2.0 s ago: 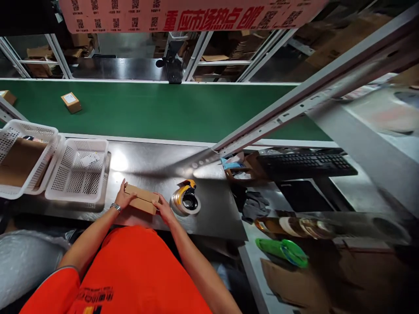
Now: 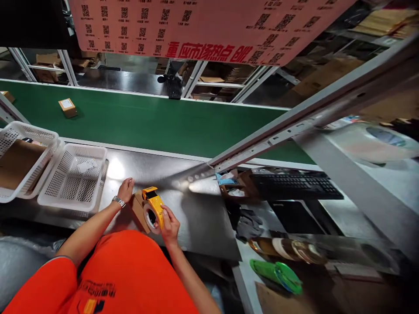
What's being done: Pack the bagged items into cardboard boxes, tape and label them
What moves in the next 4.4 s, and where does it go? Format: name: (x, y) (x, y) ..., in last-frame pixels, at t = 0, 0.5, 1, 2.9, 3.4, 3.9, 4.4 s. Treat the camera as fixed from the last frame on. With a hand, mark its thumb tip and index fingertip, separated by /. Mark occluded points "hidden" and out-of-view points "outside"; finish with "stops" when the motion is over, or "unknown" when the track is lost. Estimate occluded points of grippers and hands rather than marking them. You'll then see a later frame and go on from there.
small cardboard box: (139, 212) (138, 213) (137, 210) (171, 231) (132, 200) (130, 201) (136, 204)
yellow tape dispenser: (154, 210) (147, 208) (153, 219) (198, 249) (158, 217) (139, 203) (161, 221)
left hand: (135, 179)/(135, 183) (136, 189)/(133, 196) (133, 194)/(129, 197) (156, 239)/(175, 217) (120, 209)/(129, 186) (122, 209)/(134, 188) (125, 207)/(136, 194)
right hand: (164, 210)/(158, 207) (148, 216)/(148, 207) (153, 227)/(153, 217) (204, 268)/(194, 247) (163, 231)/(157, 217) (141, 211)/(137, 200) (163, 227)/(158, 218)

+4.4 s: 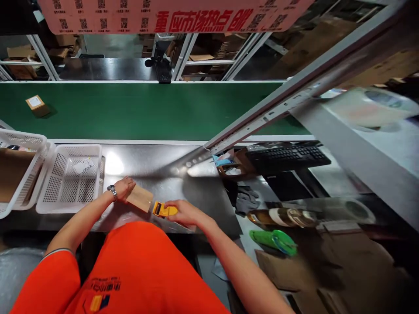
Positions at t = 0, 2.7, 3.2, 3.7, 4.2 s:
small cardboard box: (139, 198) (139, 170) stops
yellow tape dispenser: (166, 211) (188, 197) stops
white shipping label: (83, 166) (110, 175) (139, 188) (151, 199) (161, 206)
left hand: (128, 203)/(137, 188) (114, 178)/(114, 181) (146, 197)/(142, 198) (163, 211)/(155, 211) (175, 219)/(165, 219)
right hand: (169, 217)/(163, 209) (126, 182)/(122, 185) (150, 211)/(146, 207) (168, 225)/(160, 218) (184, 234)/(173, 228)

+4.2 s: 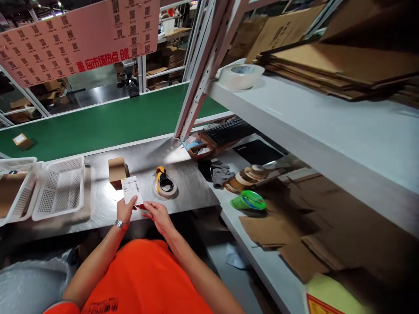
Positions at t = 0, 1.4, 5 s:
white shipping label: (132, 190) (152, 215) hidden
left hand: (138, 194)/(136, 199) (153, 207)/(152, 211) unknown
right hand: (143, 202)/(141, 204) (155, 211)/(155, 215) (114, 178)/(117, 166)

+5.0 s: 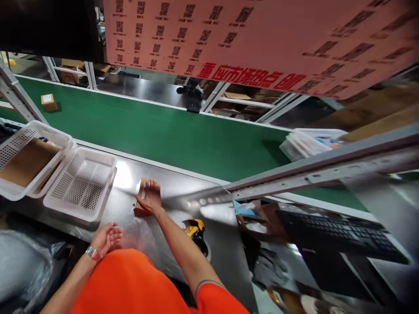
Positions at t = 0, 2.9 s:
white plastic basket: (82, 183) outside
right hand: (137, 195)/(145, 182) outside

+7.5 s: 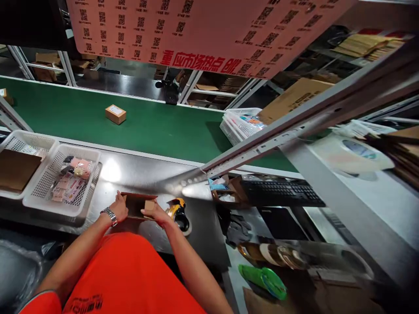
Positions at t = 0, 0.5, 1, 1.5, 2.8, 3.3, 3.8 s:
yellow tape dispenser: (178, 215) (178, 215) (178, 215) (178, 210) (144, 215) (148, 220) (194, 250)
long cardboard box: (138, 206) (138, 207) (136, 211) (140, 217) (131, 216) (131, 216) (173, 241)
right hand: (142, 211)/(146, 199) (152, 196)/(146, 203) (160, 207)/(161, 202) (176, 209)/(182, 201) (144, 226)/(143, 214) (150, 227)/(148, 216) (191, 257)/(185, 243)

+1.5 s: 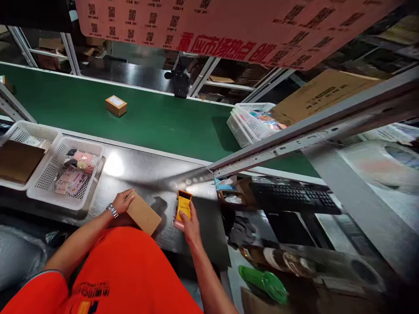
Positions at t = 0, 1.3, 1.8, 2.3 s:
yellow tape dispenser: (183, 209) (147, 214) (151, 219) (198, 252)
long cardboard box: (143, 214) (134, 213) (134, 213) (176, 240)
left hand: (135, 196)/(137, 194) (123, 185)/(122, 193) (124, 191)/(122, 198) (113, 193)/(115, 197)
right hand: (180, 208)/(186, 199) (147, 225)/(146, 212) (152, 226)/(150, 214) (193, 258)/(188, 243)

